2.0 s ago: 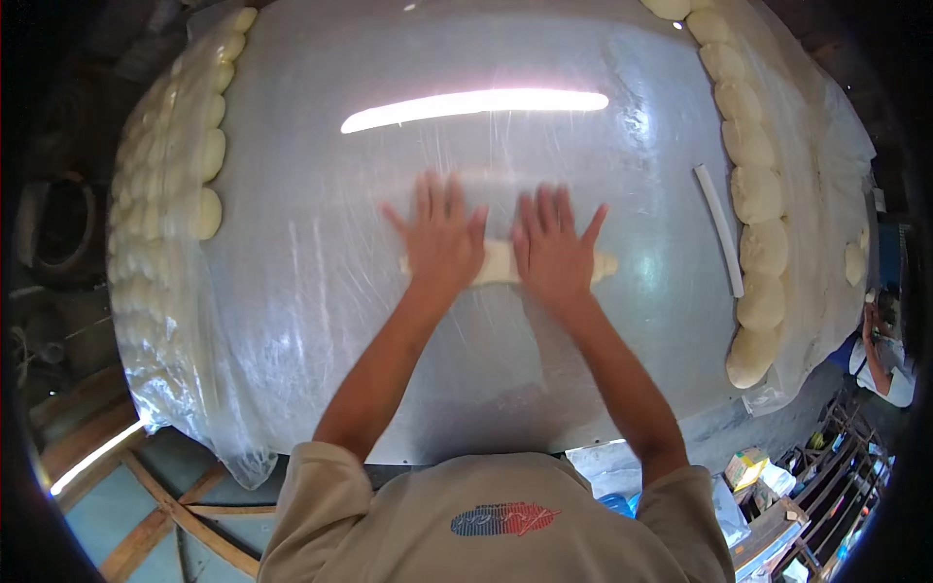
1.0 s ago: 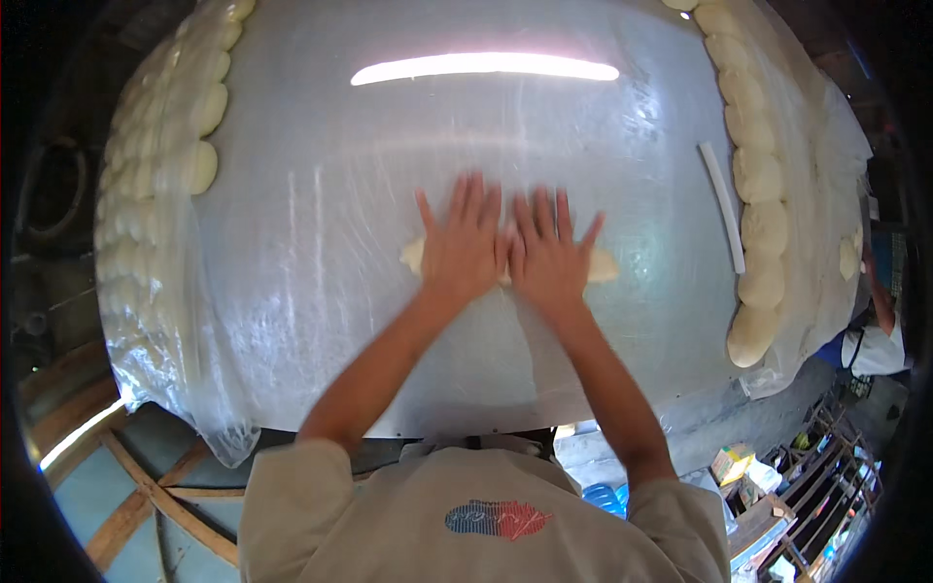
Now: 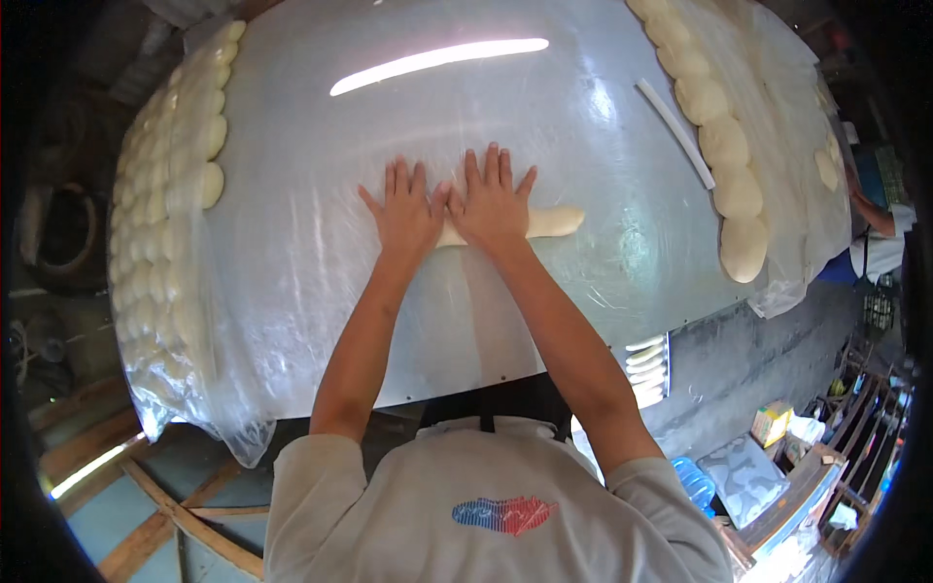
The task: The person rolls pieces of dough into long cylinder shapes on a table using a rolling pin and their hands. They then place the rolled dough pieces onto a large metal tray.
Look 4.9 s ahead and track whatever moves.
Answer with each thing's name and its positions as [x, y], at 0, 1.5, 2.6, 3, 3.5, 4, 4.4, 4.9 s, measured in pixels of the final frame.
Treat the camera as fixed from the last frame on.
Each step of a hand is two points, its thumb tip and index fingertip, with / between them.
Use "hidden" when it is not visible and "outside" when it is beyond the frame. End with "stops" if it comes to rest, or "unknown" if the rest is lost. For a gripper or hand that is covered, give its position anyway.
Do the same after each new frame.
pale dough piece: hidden outside outside outside outside outside [495, 192] [513, 226]
left hand: [445, 208]/[426, 179] [521, 323]/[524, 312] [434, 209]/[424, 188] [428, 175]/[395, 155] [420, 192]/[387, 173] [424, 177]/[393, 156] [393, 187]/[381, 178] [505, 216]/[489, 190]
right hand: [453, 189]/[475, 152] [698, 402]/[708, 390] [721, 276]/[749, 262] [537, 31]/[539, 3] outside outside [523, 234]/[500, 205] [513, 231]/[522, 199]

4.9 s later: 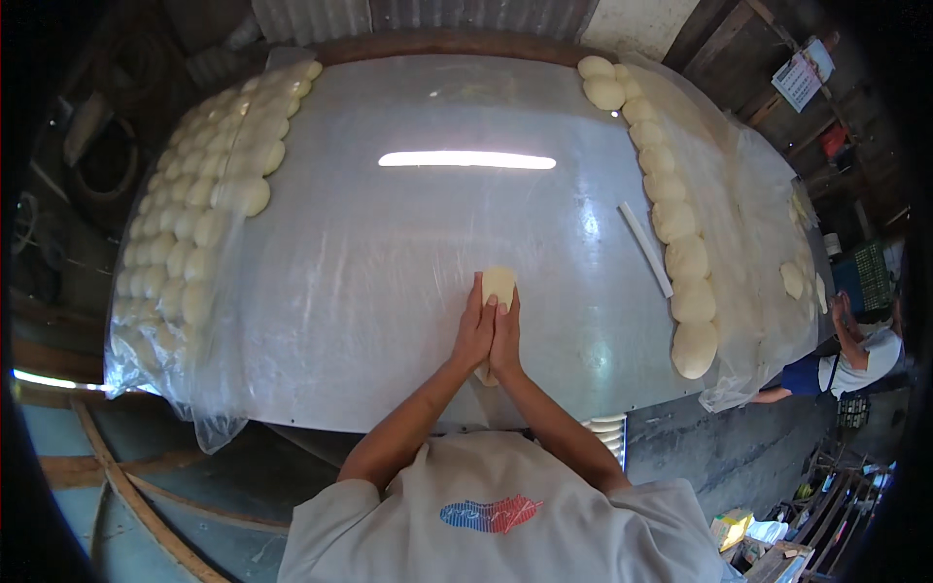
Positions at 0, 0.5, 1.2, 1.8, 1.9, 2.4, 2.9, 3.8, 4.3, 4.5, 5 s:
pale dough piece: [496, 309] [456, 268] [470, 258] stops
white rolling pin: [647, 249] [647, 249] [617, 238] [472, 240] [472, 215] [473, 178] [469, 166] [471, 250] [476, 282] [468, 332] [458, 382]
left hand: [491, 298]/[483, 275] [423, 240]/[407, 225] [399, 251]/[383, 225] [450, 231]/[437, 201] [449, 196]/[434, 168] [459, 164]/[442, 137] [457, 145]/[442, 118] [458, 235]/[420, 211] [470, 250]/[431, 220] [458, 321]/[430, 286] [448, 414]/[434, 376]
right hand: [495, 309]/[507, 288] [467, 243]/[492, 218] [622, 263]/[629, 249] [489, 229]/[517, 194] [491, 197]/[519, 166] [488, 147]/[514, 121] [488, 174]/[494, 158] [475, 214]/[503, 178] [480, 241]/[513, 210] [476, 314]/[503, 278] [483, 398]/[491, 362]

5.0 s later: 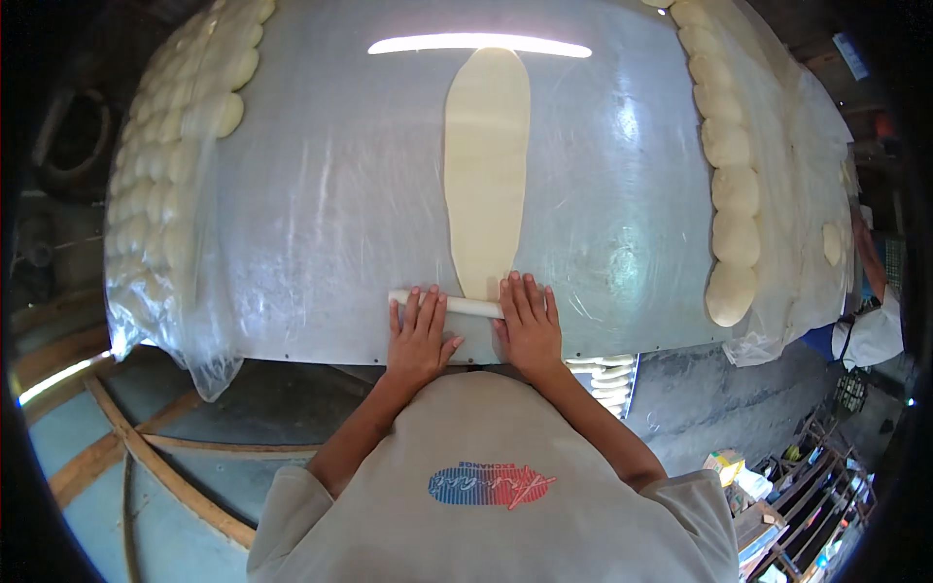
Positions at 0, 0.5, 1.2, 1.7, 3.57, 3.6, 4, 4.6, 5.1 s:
pale dough piece: [487, 172] [487, 172] [470, 183] [495, 185] [502, 149] stops
white rolling pin: [466, 306] [524, 241] [691, 159] stops
left hand: [456, 338]/[440, 296] [399, 254]/[367, 221] [484, 64]/[478, 62] [452, 122]/[455, 109] [455, 299]/[451, 265] [453, 303]/[448, 269] [457, 312]/[446, 276] [436, 304]/[445, 276] [421, 300]/[435, 289]
right hand: [496, 322]/[506, 282] [564, 288]/[575, 262] [502, 68]/[512, 55] [571, 139]/[567, 129] [473, 274]/[487, 244] [471, 282]/[484, 251] [482, 282]/[495, 255] [454, 279]/[464, 250] [462, 319]/[470, 287]

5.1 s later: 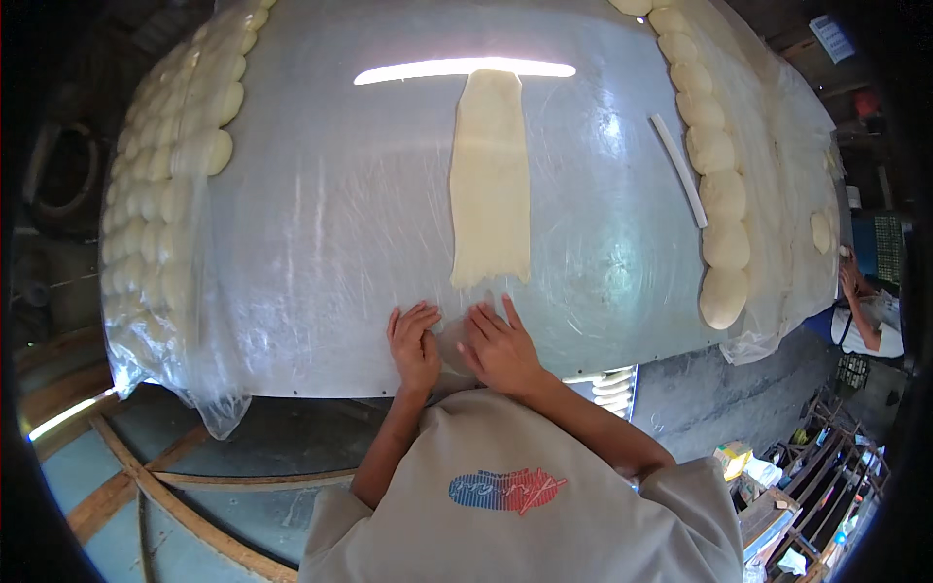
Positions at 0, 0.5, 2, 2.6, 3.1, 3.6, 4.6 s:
pale dough piece: [490, 179] [490, 179] [485, 189] [485, 185] [484, 193] [484, 199] [489, 214]
left hand: [424, 331]/[437, 320] [449, 138]/[447, 125] [477, 92]/[474, 86] [477, 90]/[478, 81] [491, 121]/[479, 86] [493, 138]/[466, 96] [464, 201]/[443, 159]
right hand: [466, 347]/[471, 316] [519, 240]/[520, 212] [507, 100]/[505, 90] [508, 102]/[503, 93] [503, 113]/[514, 84] [503, 130]/[521, 98] [521, 188]/[539, 161]

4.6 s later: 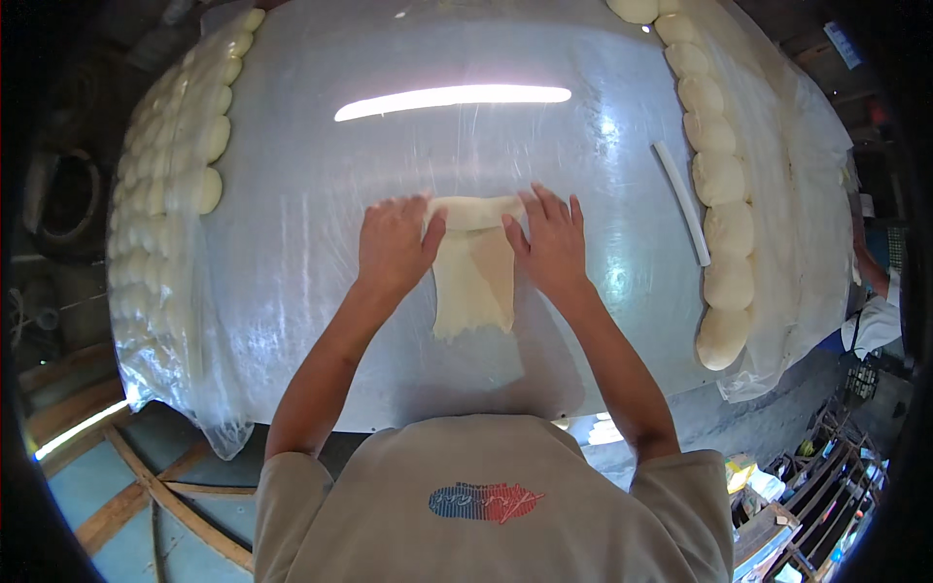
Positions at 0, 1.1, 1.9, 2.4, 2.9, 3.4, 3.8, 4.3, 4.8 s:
pale dough piece: [475, 255] [466, 294] [472, 326] [468, 277] [475, 250] [470, 269] [471, 280] [478, 268] [462, 282]
left hand: [446, 248]/[425, 201] [466, 352]/[440, 307] [454, 344]/[460, 303] [478, 355]/[476, 311] [487, 255]/[475, 207] [428, 316]/[409, 264] [486, 286]/[462, 243] [477, 248]/[458, 216] [428, 314]/[400, 277]
right hand: [507, 231]/[527, 199] [487, 315]/[511, 266] [491, 344]/[486, 303] [486, 333]/[491, 291] [472, 231]/[483, 192] [490, 313]/[506, 263] [463, 284]/[467, 244] [478, 255]/[485, 222] [485, 316]/[500, 271]

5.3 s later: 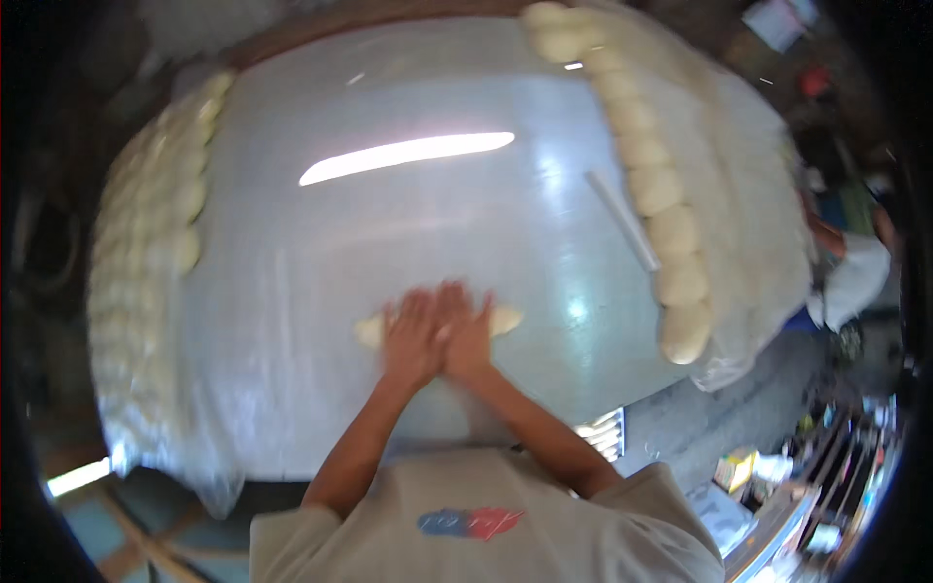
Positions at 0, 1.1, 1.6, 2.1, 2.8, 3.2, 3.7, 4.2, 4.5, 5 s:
pale dough piece: [439, 325] [432, 324] [441, 300] [437, 294] [467, 319] [541, 487] [522, 512] [612, 471] [592, 461] [592, 461]
left hand: [446, 328]/[430, 294] [399, 348]/[371, 315] unknown
right hand: [434, 331]/[436, 292] [467, 298]/[480, 255] [505, 320]/[517, 287] [358, 356]/[344, 333] [539, 425]/[554, 410] [555, 548]/[568, 545] [569, 566]/[577, 560] [591, 503]/[600, 498] [495, 501]/[499, 501] [527, 481]/[527, 482]

